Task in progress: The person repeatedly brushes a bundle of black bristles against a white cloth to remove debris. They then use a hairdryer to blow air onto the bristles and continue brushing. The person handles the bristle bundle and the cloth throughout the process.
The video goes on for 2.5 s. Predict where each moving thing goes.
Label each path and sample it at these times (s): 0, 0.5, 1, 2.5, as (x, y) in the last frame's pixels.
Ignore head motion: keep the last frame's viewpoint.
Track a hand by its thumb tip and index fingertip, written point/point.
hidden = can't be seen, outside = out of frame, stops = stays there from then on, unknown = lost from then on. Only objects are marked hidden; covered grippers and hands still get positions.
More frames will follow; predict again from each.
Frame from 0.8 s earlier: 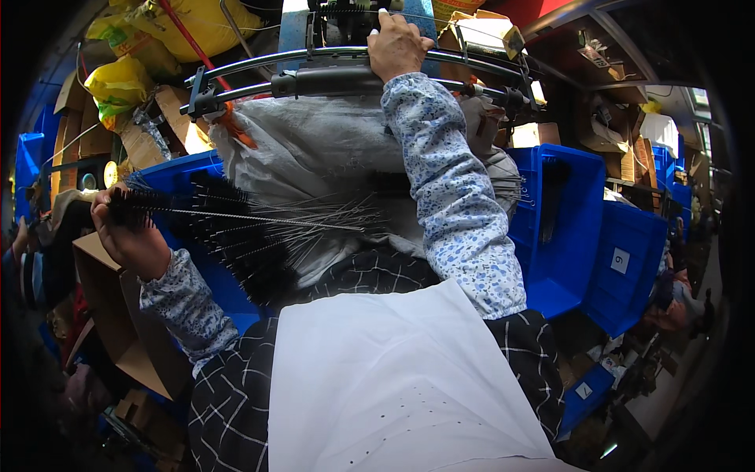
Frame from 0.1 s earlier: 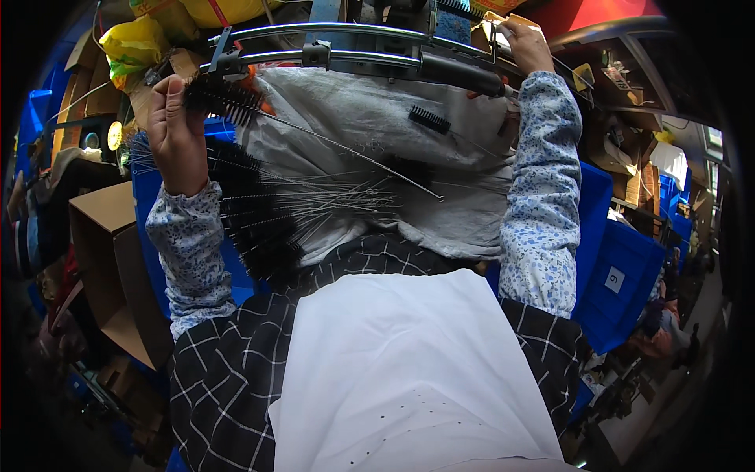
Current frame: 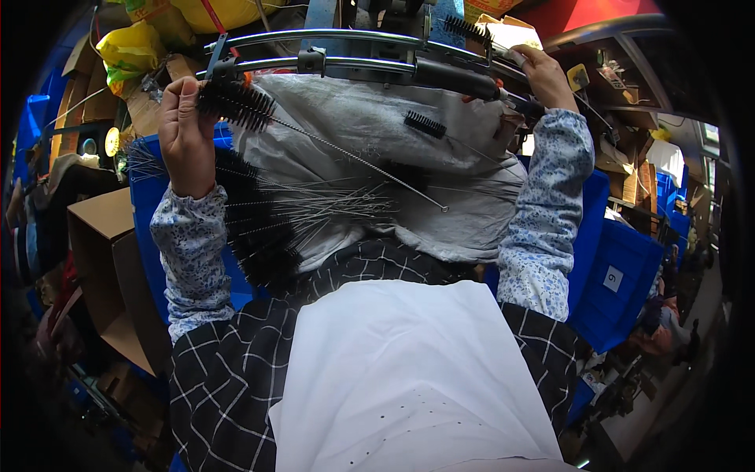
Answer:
black bristle brush with wire handle: (239, 105) (395, 52) (445, 17) (421, 6)
left hand: (186, 90)/(199, 77) (243, 113)/(248, 111) (212, 165)/(206, 170) (49, 224)/(42, 223)
right hand: (510, 56)/(509, 49) (411, 68)/(408, 62) (460, 28)/(459, 17) (440, 27)/(450, 13)

